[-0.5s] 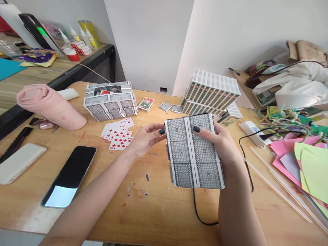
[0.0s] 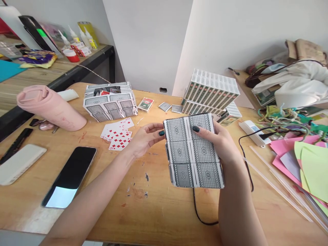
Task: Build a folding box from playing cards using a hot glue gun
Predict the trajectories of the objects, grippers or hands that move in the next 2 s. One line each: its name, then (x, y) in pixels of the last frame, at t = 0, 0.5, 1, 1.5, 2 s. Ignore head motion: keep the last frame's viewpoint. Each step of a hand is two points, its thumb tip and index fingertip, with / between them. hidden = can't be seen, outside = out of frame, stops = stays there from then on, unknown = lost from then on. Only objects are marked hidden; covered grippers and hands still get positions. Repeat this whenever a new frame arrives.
gray patterned playing-card box: (193, 152) (193, 151) (189, 149) (186, 154) (196, 164)
left hand: (164, 133)/(164, 126) (165, 131)/(165, 123) (167, 130)/(171, 126) (166, 128)/(167, 122) (174, 143)/(182, 138)

